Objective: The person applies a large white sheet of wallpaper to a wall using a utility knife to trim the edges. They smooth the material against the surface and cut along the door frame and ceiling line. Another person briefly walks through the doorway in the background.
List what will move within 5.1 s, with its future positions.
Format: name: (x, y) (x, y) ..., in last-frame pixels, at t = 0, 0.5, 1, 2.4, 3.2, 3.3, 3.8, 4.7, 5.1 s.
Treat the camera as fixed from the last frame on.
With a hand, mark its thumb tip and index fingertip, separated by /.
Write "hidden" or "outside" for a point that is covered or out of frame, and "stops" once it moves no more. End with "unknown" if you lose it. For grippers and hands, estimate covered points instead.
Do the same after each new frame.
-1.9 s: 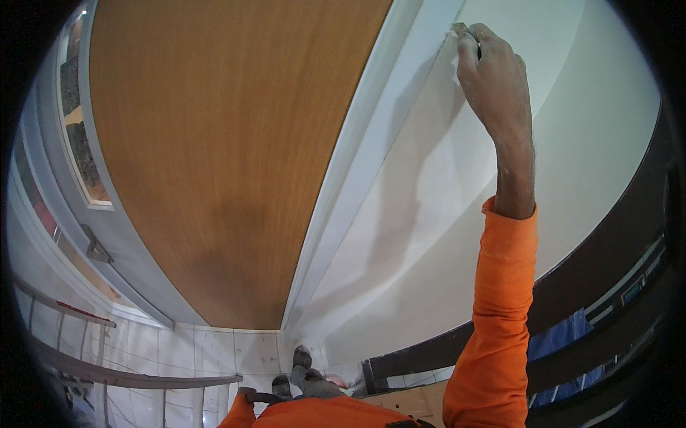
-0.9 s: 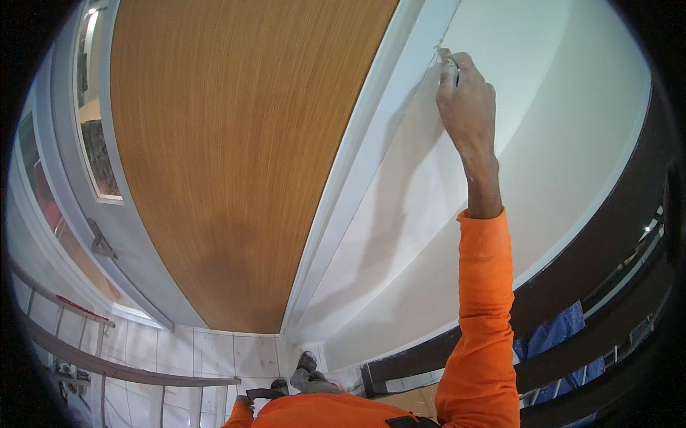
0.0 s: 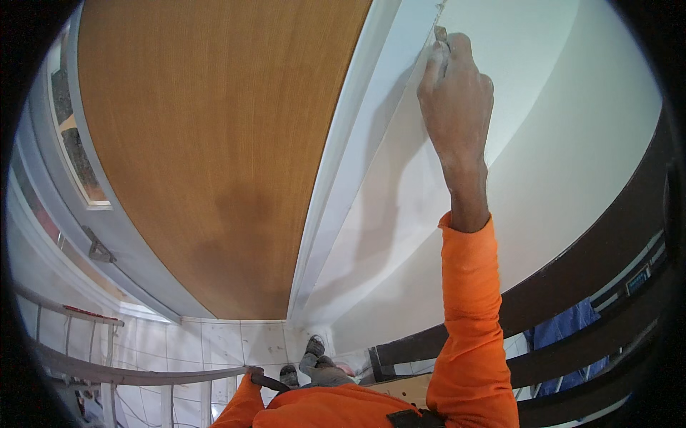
utility knife: (444, 45) (433, 69) (468, 75) (480, 30) outside (445, 12) (445, 16) (432, 55) (415, 82)
left hand: (263, 381)/(264, 376) (262, 384)/(264, 380) (253, 323)/(252, 319) (428, 105)/(418, 97) (404, 120)/(392, 102) (404, 103)/(396, 80) (412, 52)/(412, 16) (400, 37)/(407, 8) (414, 12)/outside
right hand: (432, 53)/(441, 53) (422, 83)/(432, 77) (461, 79)/(457, 79) (481, 29)/(474, 25) (455, 7)/(453, 10) (453, 18)/(452, 17) (456, 13)/(450, 17) (425, 63)/(431, 59) (413, 88)/(417, 82)

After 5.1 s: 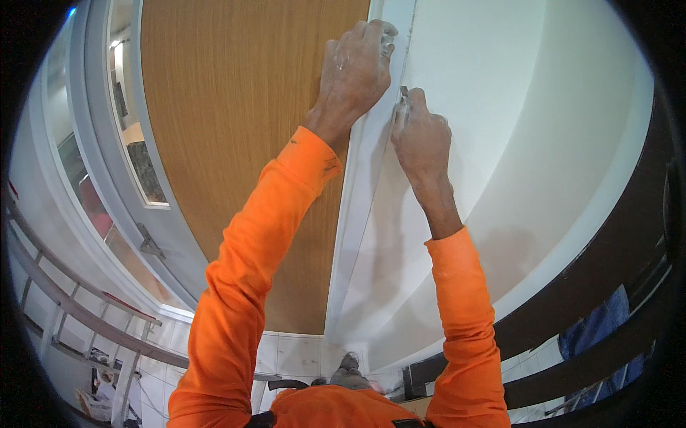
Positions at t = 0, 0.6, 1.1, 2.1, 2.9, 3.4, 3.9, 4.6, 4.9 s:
utility knife: (405, 101) (402, 118) (429, 132) (430, 126) (411, 62) (404, 77) (400, 97) (398, 146) (421, 111)
left hand: (390, 47)/(389, 34) (402, 55)/(392, 41) (405, 78)/(390, 55) (405, 61)/(395, 51) (405, 60)/(394, 50) (402, 59)/(392, 49) (407, 68)/(393, 48) stops
right hand: (403, 106)/(408, 101) (401, 126)/(406, 118) (423, 133)/(427, 131) (427, 122)/(426, 122) (410, 72)/(414, 70) (403, 88)/(408, 82) (395, 109)/(400, 103) (395, 151)/(401, 145) (416, 111)/(419, 108)

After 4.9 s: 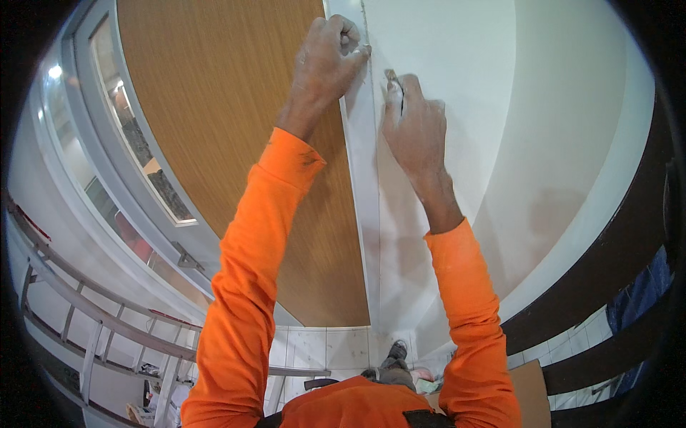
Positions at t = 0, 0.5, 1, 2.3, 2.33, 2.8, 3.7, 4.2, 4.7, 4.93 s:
utility knife: (398, 88) (380, 12) (376, 22) (376, 110) (380, 111) (449, 99) (458, 97) (457, 98) (453, 103) (455, 106)
left hand: (369, 49)/(351, 37) (364, 55)/(354, 33) (358, 50)/(349, 34) (364, 42)/(341, 40) (363, 44)/(341, 42) (361, 44)/(349, 42) (359, 52)/(340, 56) (350, 47)/(330, 46) (346, 52)/(336, 53) (348, 52)/(334, 56)
right hand: (391, 89)/(396, 85) (376, 20)/(386, 16) (372, 32)/(381, 26) (374, 117)/(381, 103) (375, 119)/(382, 106) (440, 94)/(444, 97) (451, 93)/(450, 96) (448, 93)/(449, 96) (446, 99)/(448, 104) (448, 101)/(449, 110)

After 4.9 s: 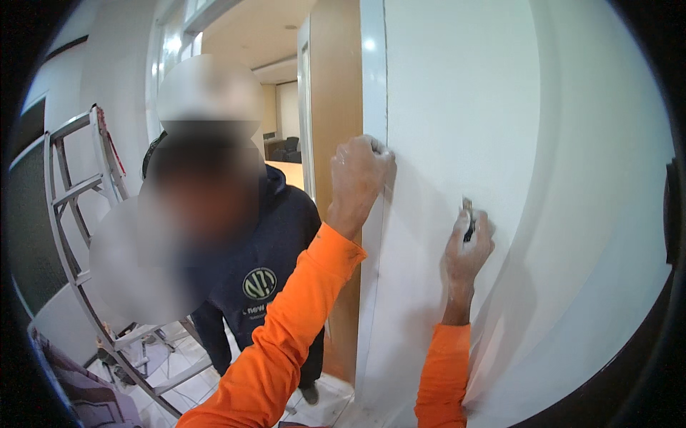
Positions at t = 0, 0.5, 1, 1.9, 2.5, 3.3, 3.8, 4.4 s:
left hand: (386, 150)/(377, 150) (389, 154)/(379, 154) (391, 152)/(382, 153) (393, 111)/(382, 109) (396, 106)/(385, 108) (389, 137)/(375, 138) (393, 123)/(385, 120) (386, 120)/(378, 116)

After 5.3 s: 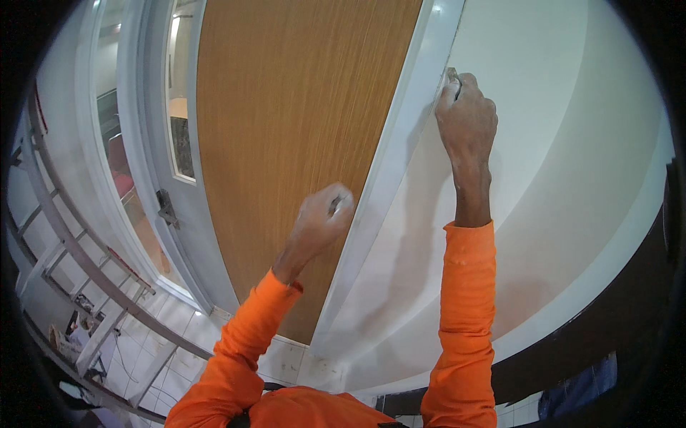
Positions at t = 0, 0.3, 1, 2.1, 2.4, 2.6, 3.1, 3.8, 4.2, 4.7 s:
utility knife: (457, 83) (462, 83) (472, 69) (455, 108) (453, 115) (444, 130) (442, 130) (444, 120) (447, 98) (459, 95)
left hand: (348, 201)/(343, 207) (299, 249)/(300, 255) (290, 272)/(292, 276) (312, 299)/(314, 300) (308, 296)/(311, 299) (310, 300)/(311, 302) (293, 291)/(297, 292) (306, 287)/(308, 288) (334, 286)/(336, 285) (340, 284)/(342, 283)
right hand: (449, 86)/(454, 87) (453, 83)/(461, 88) (468, 69)/(470, 74) (448, 105)/(454, 109) (441, 120)/(448, 122) (436, 133)/(441, 133) (429, 140)/(437, 137) (435, 125)/(444, 123) (438, 106)/(445, 107) (450, 109)/(462, 105)

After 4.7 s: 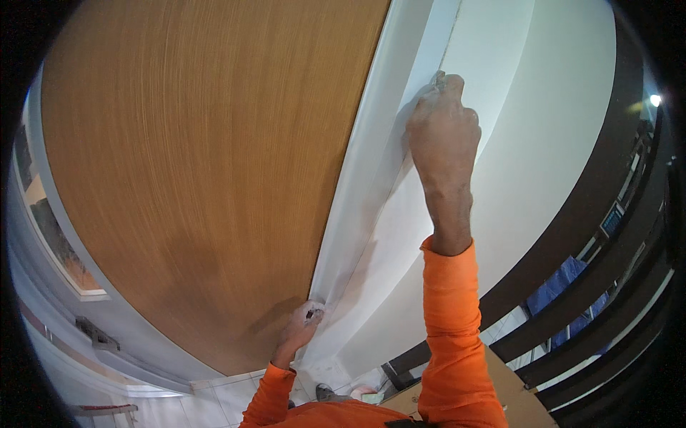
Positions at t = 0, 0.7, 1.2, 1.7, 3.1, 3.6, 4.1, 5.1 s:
utility knife: (439, 83) (439, 104) (428, 122) (420, 149) (386, 211) (379, 220) (361, 250) (334, 298)
left hand: (322, 313)/(321, 309) (322, 321)/(324, 320) (322, 328)/(325, 326) (319, 330)/(323, 328) (317, 333)/(321, 332) (316, 333)/(317, 332) (315, 343)/(317, 342) (308, 319)/(311, 319)
right hand: (430, 101)/(443, 94) (431, 123)/(442, 113) (420, 141)/(430, 134) (411, 167)/(423, 158) (379, 230)/(389, 219) (374, 242)/(381, 233) (356, 266)/(366, 257) (335, 312)/(341, 300)

